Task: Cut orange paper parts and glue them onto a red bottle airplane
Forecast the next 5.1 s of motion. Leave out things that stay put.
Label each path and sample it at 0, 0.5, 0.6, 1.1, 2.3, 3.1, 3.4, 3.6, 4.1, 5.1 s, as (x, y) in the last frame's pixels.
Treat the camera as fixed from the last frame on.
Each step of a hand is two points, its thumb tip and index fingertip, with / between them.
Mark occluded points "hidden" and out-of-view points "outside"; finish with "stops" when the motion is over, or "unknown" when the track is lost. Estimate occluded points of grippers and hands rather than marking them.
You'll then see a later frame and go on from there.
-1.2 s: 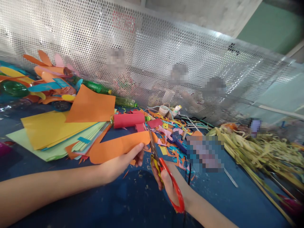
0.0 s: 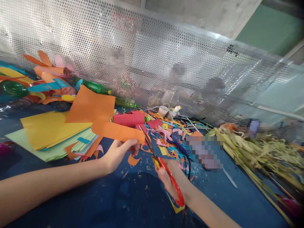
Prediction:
red and yellow scissors: (160, 165) (159, 164) (159, 164) (159, 165) (164, 154) (170, 150) stops
rounded orange paper strip: (119, 132) (119, 128) (120, 128) (122, 123) (134, 135) (148, 148) (148, 150) (147, 150) (150, 154) (148, 149)
left hand: (137, 140)/(137, 147) (136, 133)/(136, 142) (136, 133)/(135, 142) (135, 132)/(135, 140) (143, 145)/(141, 151) (145, 148)/(153, 154) (148, 163)/(152, 158) (149, 161)/(153, 160) (150, 163)/(153, 164) (150, 160)/(152, 156)
right hand: (156, 166)/(167, 176) (155, 165)/(166, 175) (154, 165)/(165, 175) (152, 168)/(164, 175) (159, 151)/(165, 159) (152, 159)/(153, 159) (152, 156)/(154, 158) (150, 157)/(155, 158) (156, 152)/(157, 153) (150, 158)/(151, 155)

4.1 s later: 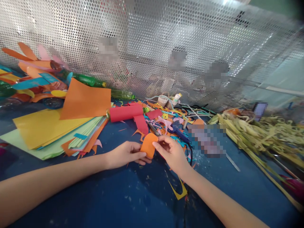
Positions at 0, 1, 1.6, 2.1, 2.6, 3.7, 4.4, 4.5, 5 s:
rounded orange paper strip: (149, 146) (147, 141) (147, 141) (147, 142) (145, 142) (148, 138) (145, 137) (145, 137) (156, 127)
curved orange paper offcut: (134, 154) (134, 154) (134, 154) (134, 154) (134, 154) (134, 154) (134, 154) (134, 154) (132, 146)
left hand: (149, 155)/(152, 155) (148, 152)/(151, 148) (148, 153)/(151, 149) (148, 153)/(150, 151) (147, 151)/(149, 143) (144, 147)/(143, 148) (145, 147)/(144, 139) (142, 143)/(143, 137) (139, 151)/(144, 134)
right hand: (154, 143)/(156, 144) (148, 150)/(150, 146) (148, 151)/(150, 151) (148, 152)/(152, 154) (149, 151)/(152, 151) (152, 148)/(153, 151) (151, 146)/(152, 150) (153, 145)/(154, 148) (162, 138)/(161, 140)

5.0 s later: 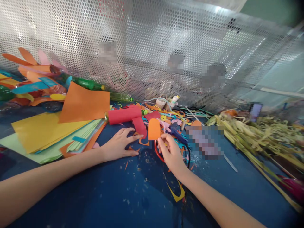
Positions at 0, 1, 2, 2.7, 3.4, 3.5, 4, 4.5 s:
rounded orange paper strip: (154, 129) (145, 148) (138, 152) (128, 142) stops
curved orange paper offcut: (131, 149) (146, 111) hidden hidden hidden hidden hidden hidden
small orange paper scrap: hidden hidden hidden hidden (169, 115) (170, 107) (157, 121) hidden
left hand: (137, 153)/(142, 136) (147, 114)/(146, 117) (141, 144)/(144, 136) (130, 137)/(136, 131) (133, 139)/(136, 135) (133, 139)/(136, 135) (133, 140)/(136, 137) (134, 142)/(137, 137)
right hand: (159, 140)/(159, 142) (152, 154)/(151, 156) (144, 151)/(144, 155) (165, 120)/(162, 121) (170, 112)/(170, 110) (174, 108)/(171, 106) (164, 118)/(161, 112) (167, 119)/(165, 117)

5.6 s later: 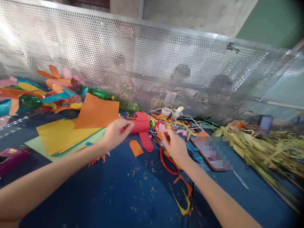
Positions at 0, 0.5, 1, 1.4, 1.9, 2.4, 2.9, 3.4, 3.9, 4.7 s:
orange paper sheet: (97, 113) (100, 113) (100, 112) (101, 110) (146, 114) (142, 139) (141, 140) (144, 157) (145, 154) (142, 154)
left hand: (131, 126)/(133, 126) (105, 121)/(101, 117) (106, 120)/(101, 118) (101, 112)/(97, 113) (129, 125)/(131, 118) (140, 150)/(140, 151) (139, 145)/(139, 145) (134, 191)/(140, 179) (127, 172)/(130, 174) (124, 168)/(127, 164)
right hand: (163, 135)/(163, 136) (139, 164)/(139, 164) (140, 163)/(139, 163) (140, 163)/(139, 163) (139, 171)/(137, 170) (138, 171)/(137, 162) (144, 162)/(140, 160) (154, 186)/(154, 185) (160, 180)/(158, 179) (157, 173)/(158, 171)

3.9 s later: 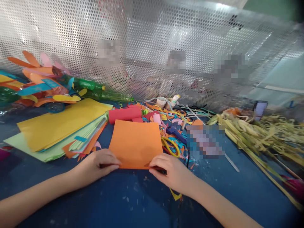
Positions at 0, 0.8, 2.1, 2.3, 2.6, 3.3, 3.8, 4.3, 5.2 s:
left hand: (117, 164)/(121, 166) (114, 160)/(118, 156) (113, 161)/(119, 160) (111, 161)/(119, 162) (110, 167)/(124, 167) (118, 180)/(130, 169) (118, 198)/(128, 171) (118, 199)/(130, 170) (117, 198)/(132, 170)
right hand: (152, 169)/(150, 169) (149, 162)/(150, 161) (148, 161)/(151, 162) (148, 160)/(151, 162) (148, 161)/(150, 162) (148, 161)/(150, 163) (149, 162)/(150, 163) (153, 161)/(150, 162) (143, 177)/(137, 172)

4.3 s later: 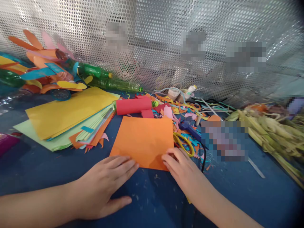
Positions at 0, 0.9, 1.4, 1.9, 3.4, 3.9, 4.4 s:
orange paper sheet: (143, 143) (143, 143) (144, 144) (146, 144) (143, 169) (142, 168) (148, 154)
left hand: (128, 199)/(140, 168) (127, 199)/(143, 170) (123, 172)/(130, 169) (118, 156)/(111, 166) (116, 152)/(124, 155) (113, 157)/(126, 155) (120, 157)/(126, 151)
right hand: (167, 160)/(162, 160) (156, 178)/(148, 171) (168, 177)/(169, 186) (173, 178)/(174, 185) (153, 215)/(155, 197) (155, 224)/(152, 212) (169, 174)/(163, 161)

